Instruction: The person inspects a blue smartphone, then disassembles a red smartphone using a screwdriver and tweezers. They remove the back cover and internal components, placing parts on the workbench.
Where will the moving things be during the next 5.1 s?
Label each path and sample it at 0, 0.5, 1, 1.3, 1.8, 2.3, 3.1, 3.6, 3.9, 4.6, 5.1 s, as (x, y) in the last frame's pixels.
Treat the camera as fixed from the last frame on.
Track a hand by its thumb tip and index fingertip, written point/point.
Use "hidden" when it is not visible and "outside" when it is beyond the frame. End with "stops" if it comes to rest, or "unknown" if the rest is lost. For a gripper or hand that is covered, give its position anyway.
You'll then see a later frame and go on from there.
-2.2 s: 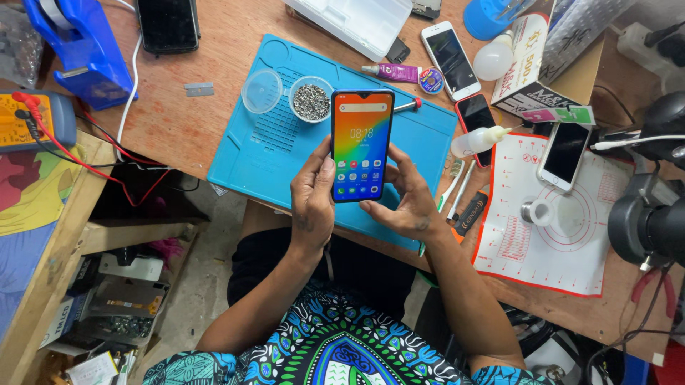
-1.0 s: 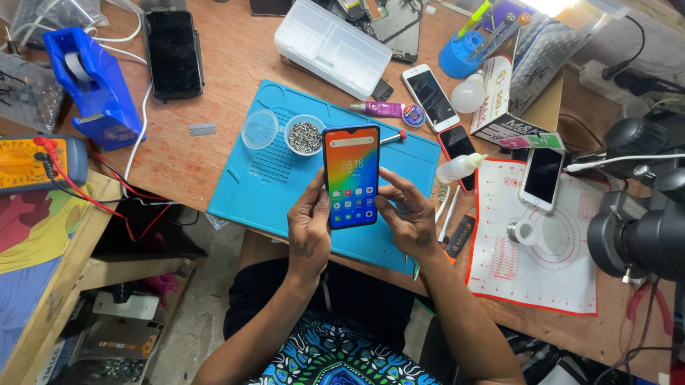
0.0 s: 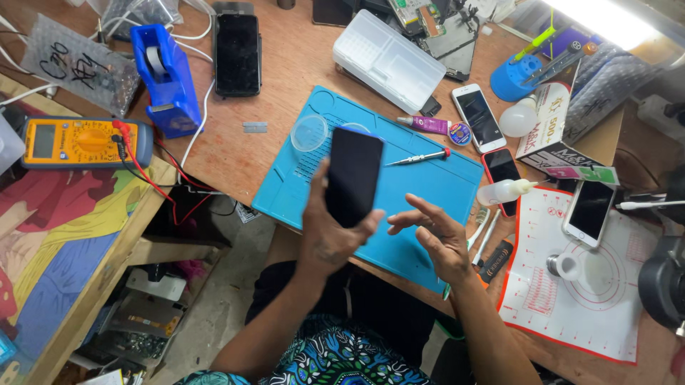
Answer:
blue smartphone: (353, 178) (287, 52) (289, 65) (288, 63) (297, 70) stops
round clear plastic lid: (309, 133) (309, 133) (309, 133) (309, 133) (309, 133) (309, 133) (335, 127) (374, 148) (371, 148) (348, 113) outside
small clear cup of screws: (354, 128) (354, 128) (354, 128) (354, 128) (354, 128) (354, 128) (354, 128) (354, 128) (371, 152) (346, 118) outside
left hand: (383, 210)/(327, 150) (308, 80)/(260, 55) (311, 88)/(269, 72) (312, 86)/(267, 62) (315, 93)/(284, 63) (324, 67)/(314, 51) (326, 148)/(307, 117) (373, 153)/(386, 131) (380, 161)/(383, 135) (349, 136)/(342, 91) (279, 13)/outside
right hand: (420, 234)/(412, 200) (400, 235)/(402, 198) (394, 237)/(399, 200) (397, 229)/(401, 196) (429, 232)/(436, 209) (444, 261)/(459, 248) (440, 236)/(453, 223) stops

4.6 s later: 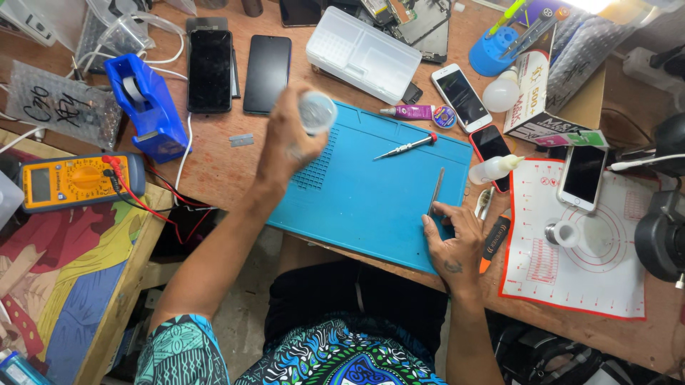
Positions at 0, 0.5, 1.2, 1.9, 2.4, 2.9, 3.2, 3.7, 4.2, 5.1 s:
round clear plastic lid: (316, 110) (245, 5) (258, 4) stops
small clear cup of screws: (315, 115) (245, 9) (258, 8) stops
clear hinged plastic box: (363, 56) (363, 56) (363, 56) (363, 56) (363, 56) (363, 56) (363, 56) (356, 54) (357, 53) outside
left hand: (324, 132)/(310, 89) (242, 23)/(236, 8) (276, 23)/(246, 7) unknown

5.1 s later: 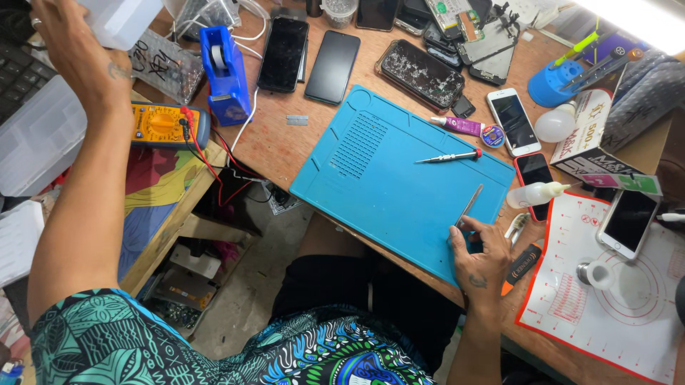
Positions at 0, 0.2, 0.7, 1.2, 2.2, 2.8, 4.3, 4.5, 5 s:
clear hinged plastic box: (116, 13) (76, 17) (6, 87) (32, 91) (357, 167) (355, 161) (361, 144) stops
bubble wrap pouch with black writing: (166, 66) (166, 66) (166, 66) (166, 66) (166, 66) (166, 66) (157, 56) (155, 50) (177, 12)
left hand: (105, 46)/(81, 6) (65, 49)/(37, 13) (26, 140)/outside (58, 138)/(18, 97) (366, 201)/(380, 180) (352, 217)/(359, 211) (128, 23)/(108, 19) (120, 13)/(102, 10) outside
right hand: (452, 229)/(464, 218) (454, 229)/(466, 218) (453, 227)/(465, 215) (454, 229)/(466, 218) (386, 224)/(397, 166) (393, 149)/(396, 133) (411, 97)/(397, 100) (410, 98)/(397, 101) (413, 100)/(424, 85)

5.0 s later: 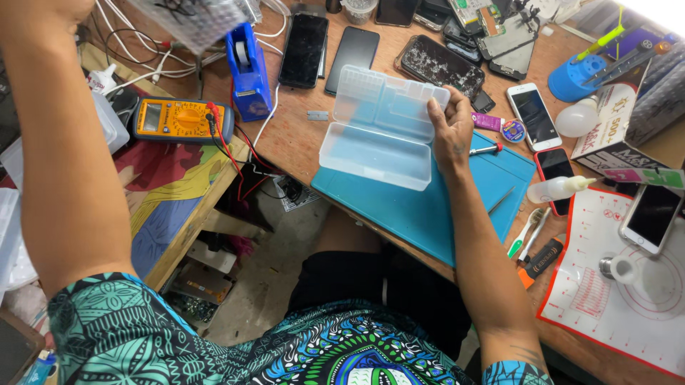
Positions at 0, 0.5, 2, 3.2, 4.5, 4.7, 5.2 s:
clear hinged plastic box: (378, 142) (372, 151) (378, 153) (375, 165) (373, 145) (373, 146) (365, 129)
bubble wrap pouch with black writing: (198, 15) (378, 118) (377, 166) hidden hidden hidden hidden
left hand: outside (337, 90)/(332, 84) (345, 170)/(335, 158) (368, 204)/(360, 177) (372, 186)/(362, 125) (360, 184)/(361, 125) (364, 171)/(346, 117)
right hand: (431, 102)/(441, 87) (447, 101)/(443, 90) (453, 105)/(431, 110) (396, 214)/(399, 181) (421, 152)/(430, 133) (424, 170)/(433, 151) (421, 194)/(425, 182)

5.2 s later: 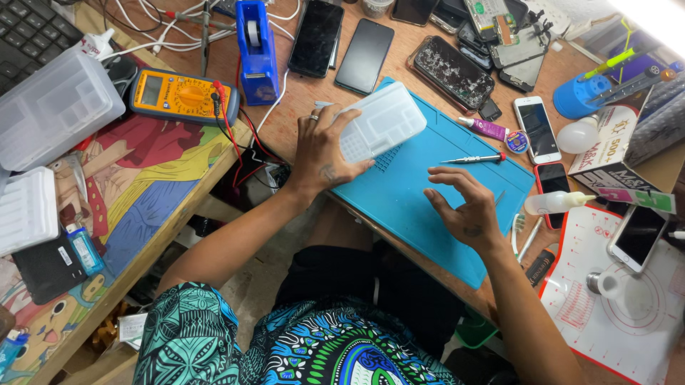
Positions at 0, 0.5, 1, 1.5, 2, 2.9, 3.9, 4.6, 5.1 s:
clear hinged plastic box: (375, 124) (203, 16) (173, 9) (174, 4) (232, 40) stops
left hand: (371, 165)/(357, 110) (234, 31)/outside (193, 21)/(133, 8) (193, 15)/outside (386, 135)/(391, 123) (434, 186)/(436, 180) (429, 176)/(434, 172) stops
right hand: (426, 193)/(431, 181) (420, 193)/(423, 183) (417, 194)/(421, 185) (417, 194)/(420, 185) (424, 193)/(427, 184) (460, 202)/(467, 199) (537, 254)/(551, 244) (539, 245)/(550, 238) (573, 198)/(581, 181)

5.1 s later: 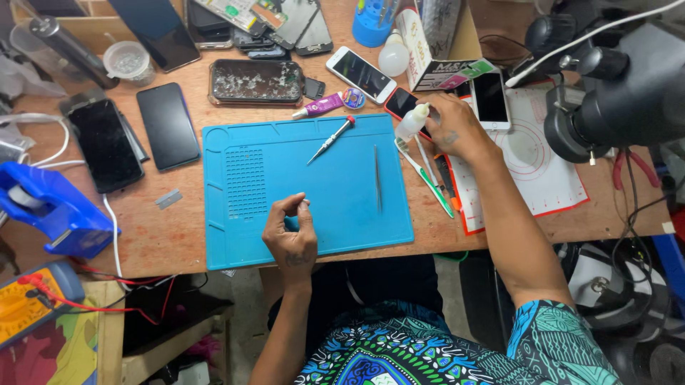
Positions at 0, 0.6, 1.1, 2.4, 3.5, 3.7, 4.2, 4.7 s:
red smartphone: (411, 111) (414, 113) (426, 116) (337, 196) (328, 203) (327, 209) (304, 209) (307, 210)
left hand: (302, 203)/(304, 195) (302, 206)/(304, 198) (303, 208)/(305, 200) (294, 214)/(280, 199) (346, 226)/(325, 186) (342, 223)/(331, 190) (323, 202)/(308, 193) (321, 208)/(304, 192)
right hand: (424, 119)/(420, 101) (421, 132)/(426, 105) (429, 123)/(438, 108) (329, 228)/(324, 181) (369, 220)/(354, 182) (359, 231)/(348, 189) (378, 183)/(386, 165) (367, 184)/(365, 160)

